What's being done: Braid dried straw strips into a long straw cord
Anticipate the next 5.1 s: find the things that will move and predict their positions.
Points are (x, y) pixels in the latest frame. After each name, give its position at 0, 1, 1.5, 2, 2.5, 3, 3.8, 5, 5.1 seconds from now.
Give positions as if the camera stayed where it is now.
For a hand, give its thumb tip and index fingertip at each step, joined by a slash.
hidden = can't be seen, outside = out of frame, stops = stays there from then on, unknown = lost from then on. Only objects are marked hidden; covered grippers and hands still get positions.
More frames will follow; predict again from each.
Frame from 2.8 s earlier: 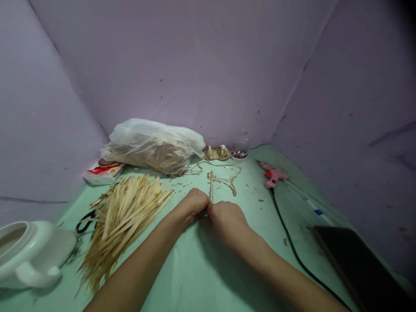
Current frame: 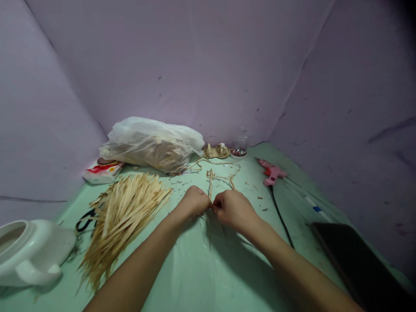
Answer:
left hand: (207, 206)/(207, 206) (207, 207)/(208, 207) (211, 212)/(210, 210) (215, 216)/(216, 216) (212, 207)/(213, 211) (205, 206)/(205, 207) (209, 204)/(208, 206) unknown

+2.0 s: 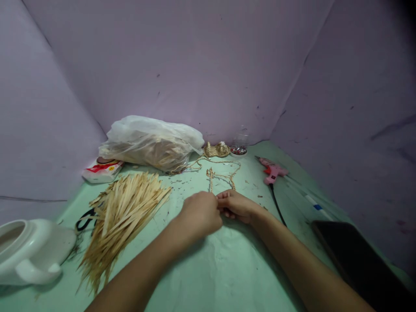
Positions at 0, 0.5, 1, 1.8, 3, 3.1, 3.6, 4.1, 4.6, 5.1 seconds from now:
dried straw strip: hidden hidden hidden hidden hidden hidden hidden (155, 222) (188, 238) (188, 245)
left hand: (214, 214)/(216, 214) (212, 206)/(212, 209) (205, 205)/(204, 206) (208, 203)/(207, 204) unknown
right hand: (215, 207)/(217, 209) (212, 206)/(214, 209) (217, 206)/(216, 208) (216, 200)/(213, 202) (212, 207)/(213, 208) (211, 207)/(213, 209) (210, 207)/(214, 209) (210, 206)/(214, 209) (211, 205)/(213, 208) (218, 204)/(218, 204)

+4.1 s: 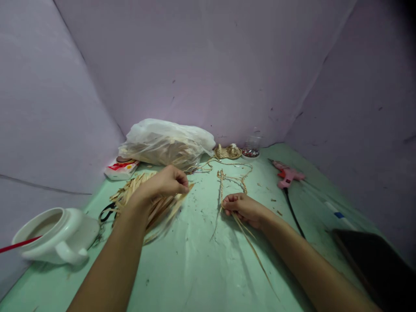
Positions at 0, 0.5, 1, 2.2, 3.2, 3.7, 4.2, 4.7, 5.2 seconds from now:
dried straw strip: (170, 217) (201, 235) (200, 242) hidden hidden hidden hidden hidden hidden
dried straw strip: hidden hidden hidden hidden hidden hidden hidden (182, 211) (195, 224)
left hand: (187, 192)/(186, 193) (212, 208)/(211, 208) (214, 217)/(216, 217) (229, 208)/(234, 210) (221, 208)/(220, 208) (224, 207)/(224, 208) (219, 210)/(221, 212) (186, 190)/(187, 192) (193, 200)/(194, 200)
right hand: (222, 206)/(226, 209) (223, 205)/(225, 208) (230, 205)/(230, 205) (226, 205)/(229, 208) (229, 211)/(228, 213) (232, 201)/(232, 205) (226, 209)/(228, 211) stops

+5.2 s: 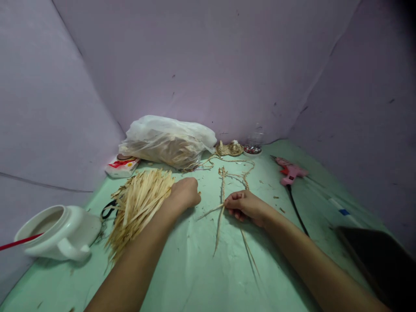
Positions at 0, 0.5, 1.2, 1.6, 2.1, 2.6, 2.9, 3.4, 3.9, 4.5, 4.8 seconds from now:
dried straw strip: (196, 221) (214, 240) (224, 243) (221, 242) (227, 239) (218, 242) (250, 252) (250, 242) (245, 252) stops
left hand: (194, 197)/(195, 197) (225, 204)/(225, 207) (228, 204)/(228, 205) (224, 204)/(223, 202) (221, 207)/(220, 201) (200, 267)/(201, 274) unknown

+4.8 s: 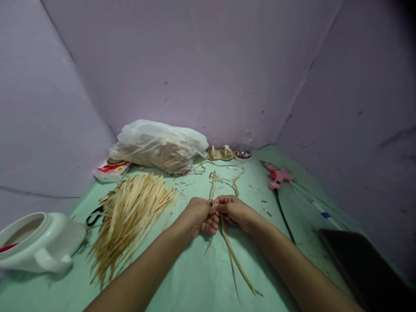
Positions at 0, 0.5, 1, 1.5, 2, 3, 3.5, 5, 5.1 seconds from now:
left hand: (215, 211)/(218, 211) (214, 208)/(209, 209) (214, 206)/(210, 208) (213, 210)/(212, 210) (213, 209)/(212, 211) (210, 213)/(212, 211) (214, 212)/(213, 211) (211, 209)/(214, 210) (214, 212)/(216, 216)
right hand: (215, 209)/(215, 209) (214, 208)/(215, 211) (212, 208)/(215, 208) (213, 208)/(216, 208) (217, 209)/(216, 211) (217, 222)/(214, 224) (218, 209)/(214, 212) (214, 213)/(218, 217) (214, 213)/(217, 219)

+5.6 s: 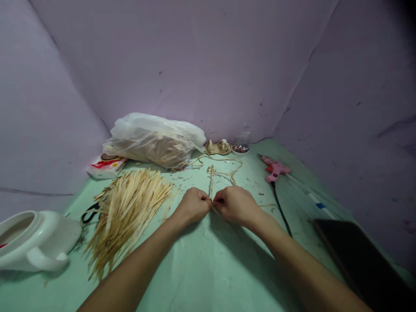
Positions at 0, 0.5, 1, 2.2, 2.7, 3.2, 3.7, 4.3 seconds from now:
right hand: (218, 204)/(217, 207) (211, 218)/(208, 219) (217, 228)/(213, 228) (211, 209)/(214, 209) (213, 209)/(213, 209) (213, 205)/(213, 208) (215, 210)/(213, 209) (218, 206)/(216, 208)

